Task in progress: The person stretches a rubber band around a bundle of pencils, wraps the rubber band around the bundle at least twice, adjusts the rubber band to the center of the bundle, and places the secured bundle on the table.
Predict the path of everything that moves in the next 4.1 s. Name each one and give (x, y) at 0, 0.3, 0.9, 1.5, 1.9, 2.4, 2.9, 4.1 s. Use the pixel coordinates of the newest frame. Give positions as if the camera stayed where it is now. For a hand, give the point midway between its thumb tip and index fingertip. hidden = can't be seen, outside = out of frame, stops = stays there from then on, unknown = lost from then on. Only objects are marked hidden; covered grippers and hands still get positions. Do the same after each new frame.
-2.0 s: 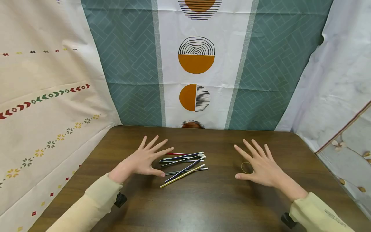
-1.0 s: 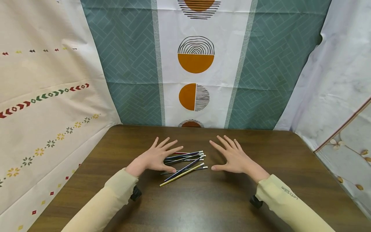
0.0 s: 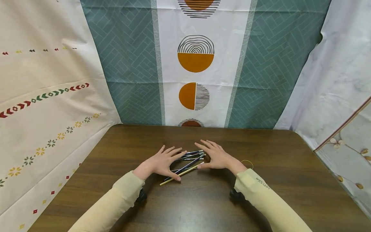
right hand: (195, 155) (194, 156) (195, 159) (197, 162) (197, 164) (197, 161) (195, 157) (190, 158)

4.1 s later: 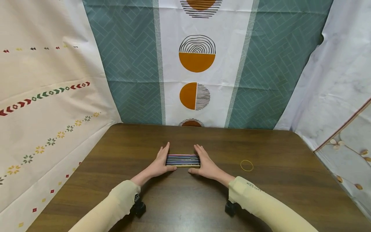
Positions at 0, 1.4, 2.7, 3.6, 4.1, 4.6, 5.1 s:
left hand: (171, 155) (163, 160) (173, 162) stops
right hand: (190, 158) (198, 160) (191, 160) (192, 162) (193, 163) stops

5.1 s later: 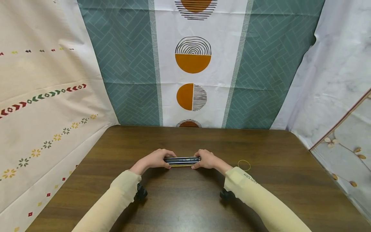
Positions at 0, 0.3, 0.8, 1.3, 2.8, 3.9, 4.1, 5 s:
bundle of pencils: (180, 162) (180, 162) (180, 159) (181, 160) (183, 158) (186, 155) stops
left hand: (172, 165) (172, 164) (170, 163) (172, 165) (185, 163) (193, 157) stops
right hand: (191, 166) (191, 165) (190, 163) (189, 163) (188, 158) (193, 147) (196, 142) (197, 144)

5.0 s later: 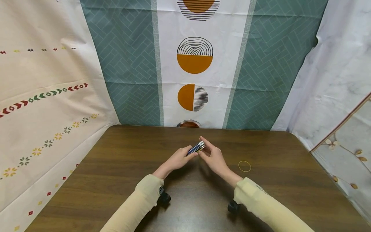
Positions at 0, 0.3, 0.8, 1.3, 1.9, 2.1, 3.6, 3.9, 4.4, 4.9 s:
right hand: (198, 144) (199, 144) (199, 146) (200, 145) (201, 147) (201, 147) (203, 148) (203, 149) (208, 146) (222, 146)

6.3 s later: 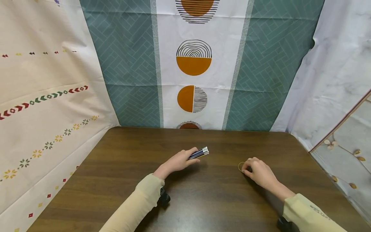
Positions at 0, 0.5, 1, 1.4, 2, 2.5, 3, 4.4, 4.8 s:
yellow rubber band: (242, 167) (238, 170) (239, 180) (233, 174) (224, 165) (216, 155) (208, 155) (205, 152) (203, 149)
left hand: (198, 159) (198, 160) (198, 161) (198, 161) (199, 162) (201, 164) (202, 164) (203, 159) (201, 150)
right hand: (241, 172) (238, 171) (237, 180) (237, 181) (221, 165) (211, 156) (204, 156) (202, 155) (202, 160)

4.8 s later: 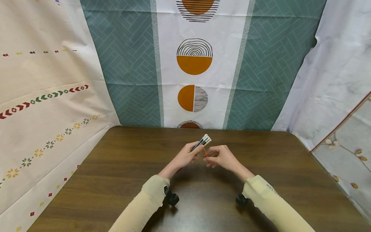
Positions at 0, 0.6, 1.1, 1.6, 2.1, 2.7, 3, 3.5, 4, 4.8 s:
bundle of pencils: (192, 151) (189, 151) (189, 145) (190, 151) (190, 154) (190, 161) (190, 163) (192, 160) (191, 157) (190, 155)
yellow rubber band: (204, 149) (200, 149) (203, 139) (205, 143) (205, 145) (204, 154) (205, 156) (206, 152) (209, 143) (206, 147)
left hand: (202, 149) (196, 144) (195, 139) (198, 148) (197, 154) (201, 165) (200, 167) (201, 162) (197, 152) (200, 155)
right hand: (202, 159) (196, 161) (203, 138) (202, 141) (199, 144) (199, 147) (200, 146) (206, 140) (208, 139) (204, 148)

